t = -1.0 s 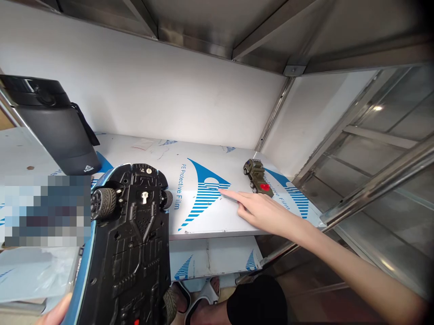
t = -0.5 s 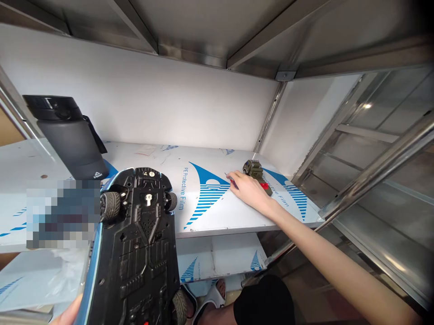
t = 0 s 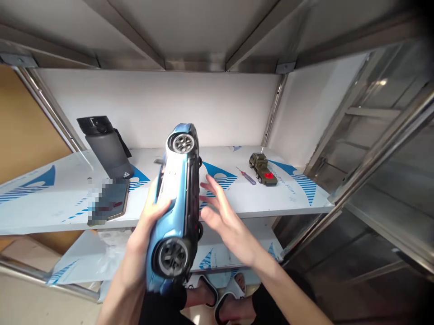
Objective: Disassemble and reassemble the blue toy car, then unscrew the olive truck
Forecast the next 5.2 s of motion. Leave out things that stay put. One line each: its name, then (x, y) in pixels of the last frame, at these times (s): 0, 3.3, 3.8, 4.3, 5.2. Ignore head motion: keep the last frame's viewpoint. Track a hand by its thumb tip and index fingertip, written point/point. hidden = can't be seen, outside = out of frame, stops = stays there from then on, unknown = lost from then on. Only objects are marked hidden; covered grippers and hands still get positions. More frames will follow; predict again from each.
blue toy car body shell: (170, 200) (189, 182) (189, 183) (189, 185) (188, 191)
black toy car chassis with wheels: (193, 203) (239, 180) (239, 182) (238, 182) (224, 178)
left hand: (173, 187)/(173, 169) (181, 171)/(180, 174) unknown
right hand: (200, 211)/(206, 177) (255, 165)/(231, 163) (255, 160)/(233, 160) (255, 161)/(232, 162) (233, 161)/(217, 159)

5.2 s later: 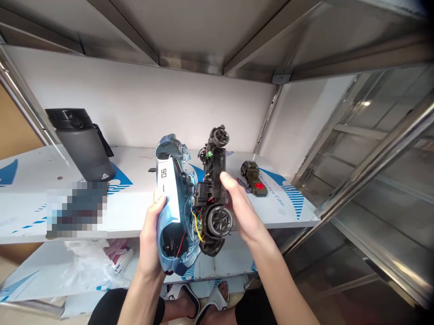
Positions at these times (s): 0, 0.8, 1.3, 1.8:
blue toy car body shell: (173, 203) (173, 203) (177, 200) (184, 202)
black toy car chassis with wheels: (214, 191) (195, 202) (200, 200) (204, 202)
left hand: (164, 195)/(166, 193) (173, 198)/(169, 175) (174, 199)/(171, 172) (180, 198)/(176, 174)
right hand: (225, 174)/(207, 169) (193, 198)/(199, 171) (198, 199)/(207, 171) (204, 200)/(208, 172)

